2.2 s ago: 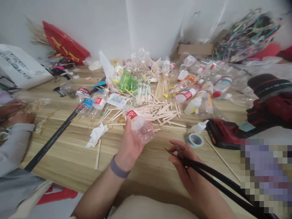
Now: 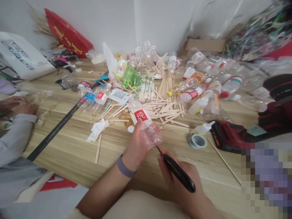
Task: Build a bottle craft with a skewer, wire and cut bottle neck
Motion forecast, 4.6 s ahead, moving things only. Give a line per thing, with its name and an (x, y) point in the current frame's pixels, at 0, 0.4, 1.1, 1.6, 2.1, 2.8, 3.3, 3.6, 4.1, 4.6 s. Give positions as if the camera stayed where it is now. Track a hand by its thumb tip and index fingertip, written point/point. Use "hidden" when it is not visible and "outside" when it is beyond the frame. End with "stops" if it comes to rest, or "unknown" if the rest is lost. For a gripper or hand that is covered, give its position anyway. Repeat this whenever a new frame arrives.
clear plastic bottle with red and white label: (144, 123) (144, 123) (146, 124) (147, 124) (148, 124) (147, 124) (147, 126) (148, 127) (150, 127) (145, 124)
large black scissors: (170, 163) (170, 162) (173, 164) (173, 167) (173, 171) (174, 170) (169, 168) (168, 167) (167, 166) (171, 160)
left hand: (141, 118)/(151, 122) (141, 120)/(152, 124) (149, 121)/(152, 123) (151, 124)/(157, 126) (148, 123)/(160, 128) (148, 123)/(156, 126) (149, 122)/(152, 125) (148, 121)/(155, 126) (147, 123)/(158, 128) (150, 122)/(149, 123)
right hand: (163, 159)/(155, 147) (161, 158)/(155, 149) (164, 159)/(158, 148) (161, 161)/(158, 149) (161, 162)/(156, 151) (162, 160)/(157, 149) (167, 157)/(160, 149) (167, 157)/(159, 154) (169, 158)/(160, 156) (163, 153)/(157, 156)

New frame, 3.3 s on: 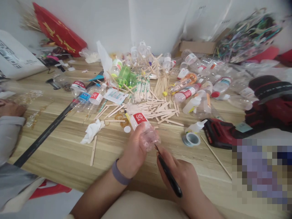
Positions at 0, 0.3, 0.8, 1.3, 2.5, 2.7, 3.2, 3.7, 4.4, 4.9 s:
clear plastic bottle with red and white label: (143, 126) (144, 127) (146, 127) (141, 123) (133, 120) (135, 122) (137, 123) (136, 122) (136, 122) (134, 121)
large black scissors: (165, 167) (164, 166) (163, 165) (167, 159) (161, 152) (161, 151) (162, 156) (160, 157) (160, 150) (162, 160)
left hand: (145, 122)/(148, 124) (144, 121)/(151, 126) (143, 122)/(154, 128) (146, 121)/(145, 123) (142, 117)/(138, 121) (144, 119)/(140, 122) (144, 120)/(142, 123) unknown
right hand: (163, 155)/(156, 149) (163, 156)/(155, 153) (165, 156)/(156, 155) (159, 152)/(153, 155) unknown

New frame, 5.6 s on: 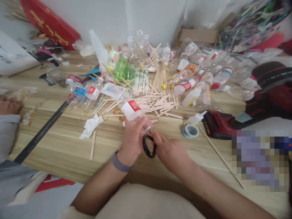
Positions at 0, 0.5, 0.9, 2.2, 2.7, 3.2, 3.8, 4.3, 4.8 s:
clear plastic bottle with red and white label: (134, 113) (132, 112) (135, 113) (138, 116) stops
large black scissors: (150, 143) (152, 142) (163, 151) (150, 141) (152, 143) (158, 135) (162, 142) (163, 152) (165, 156)
left hand: (147, 116)/(139, 115) (147, 117)/(139, 115) (149, 117)/(142, 117) (151, 119)/(143, 117) (151, 119)/(143, 117) (152, 120)/(145, 118) (153, 119)/(146, 116) (152, 118)/(146, 117) (151, 118)/(145, 117)
right hand: (152, 142)/(147, 139) (151, 137)/(147, 140) (152, 133)/(148, 150) (151, 139)/(148, 136) (151, 139)/(148, 138) (151, 138)/(150, 146) (152, 138)/(150, 143) (152, 134)/(148, 143) (153, 131)/(145, 142)

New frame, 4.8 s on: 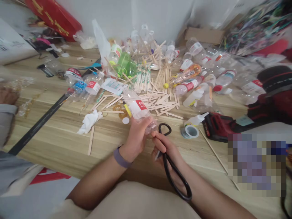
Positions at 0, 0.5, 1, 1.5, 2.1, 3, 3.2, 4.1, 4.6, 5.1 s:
large black scissors: (165, 155) (165, 143) (155, 145) (168, 153) (168, 156) (171, 158) (169, 158) (173, 157) (155, 143) (157, 143)
right hand: (154, 129)/(145, 140) (154, 136)/(151, 142) (158, 139)/(153, 135) (156, 134)/(151, 144) (157, 131)/(147, 141) (159, 130)/(154, 139) (158, 130)/(152, 141) (159, 131)/(154, 140) (158, 135)/(155, 136) (156, 133)/(153, 136)

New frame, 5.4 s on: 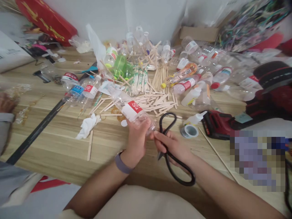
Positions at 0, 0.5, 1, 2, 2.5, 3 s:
clear plastic bottle with red and white label: (134, 112) (135, 114) (135, 112) (137, 114) (139, 112) (141, 111)
large black scissors: (166, 148) (155, 147) (167, 152) (155, 144) (163, 146) (170, 159)
left hand: (150, 119)/(140, 116) (152, 119)/(141, 117) (151, 117)/(146, 115) (153, 121)/(142, 116) (155, 120)/(144, 115) (157, 122)/(150, 116)
right hand: (153, 131)/(147, 141) (161, 136)/(156, 137) (154, 131)/(147, 141) (156, 139)/(155, 141) (156, 139)/(155, 141) (158, 132)/(149, 142)

